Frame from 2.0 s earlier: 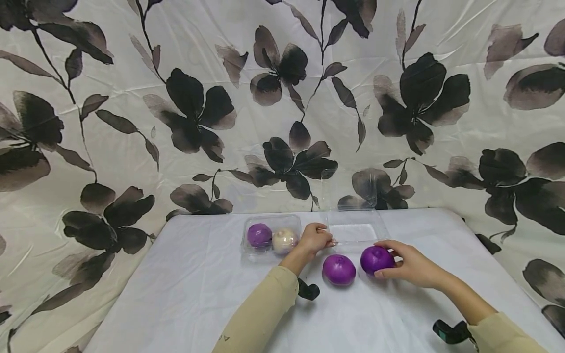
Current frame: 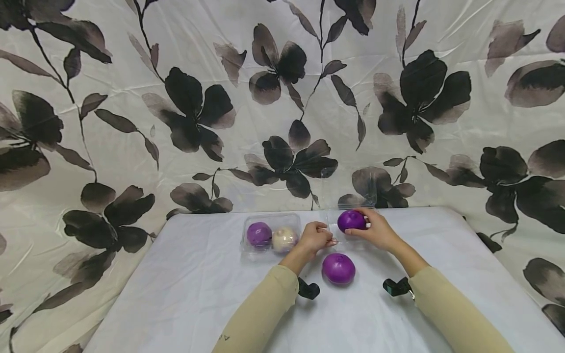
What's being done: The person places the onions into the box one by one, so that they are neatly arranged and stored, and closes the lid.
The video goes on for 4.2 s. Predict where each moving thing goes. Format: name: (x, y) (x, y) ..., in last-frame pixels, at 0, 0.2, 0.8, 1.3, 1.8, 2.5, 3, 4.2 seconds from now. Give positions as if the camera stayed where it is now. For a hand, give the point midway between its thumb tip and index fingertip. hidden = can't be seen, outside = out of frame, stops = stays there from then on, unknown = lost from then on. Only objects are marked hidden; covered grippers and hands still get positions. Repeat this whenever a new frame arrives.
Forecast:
right hand: (341, 219) (339, 219) (334, 222) (331, 224) (331, 223) (338, 222) (342, 226) (339, 253)

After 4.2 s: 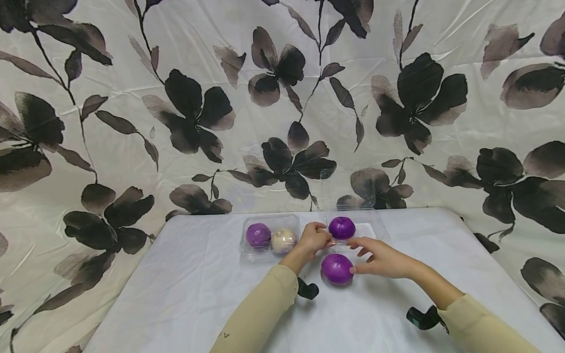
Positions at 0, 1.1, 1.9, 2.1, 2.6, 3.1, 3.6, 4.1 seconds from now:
lighter purple onion: (337, 269) (337, 269) (343, 263) (346, 256) (358, 244) (369, 233) (370, 227) (370, 222)
right hand: (338, 254) (328, 263) (334, 258) (336, 254) (348, 242) (359, 232) (361, 225) (361, 220)

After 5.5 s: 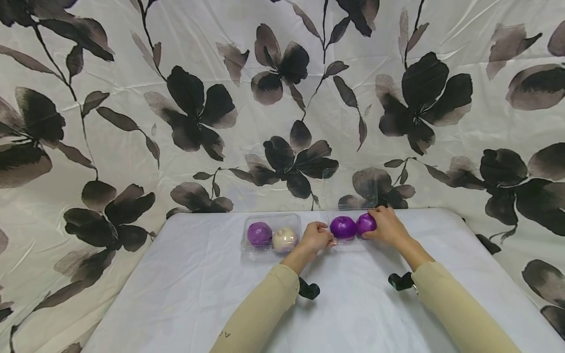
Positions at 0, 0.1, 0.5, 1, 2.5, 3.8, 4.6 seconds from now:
right hand: (356, 223) (356, 222) (355, 221) (365, 199) (370, 192) (374, 194) (372, 182)

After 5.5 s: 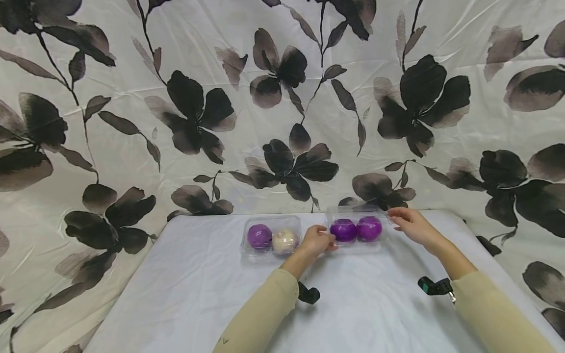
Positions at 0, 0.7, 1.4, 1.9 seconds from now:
right hand: (378, 214) (379, 228) (378, 233) (378, 233)

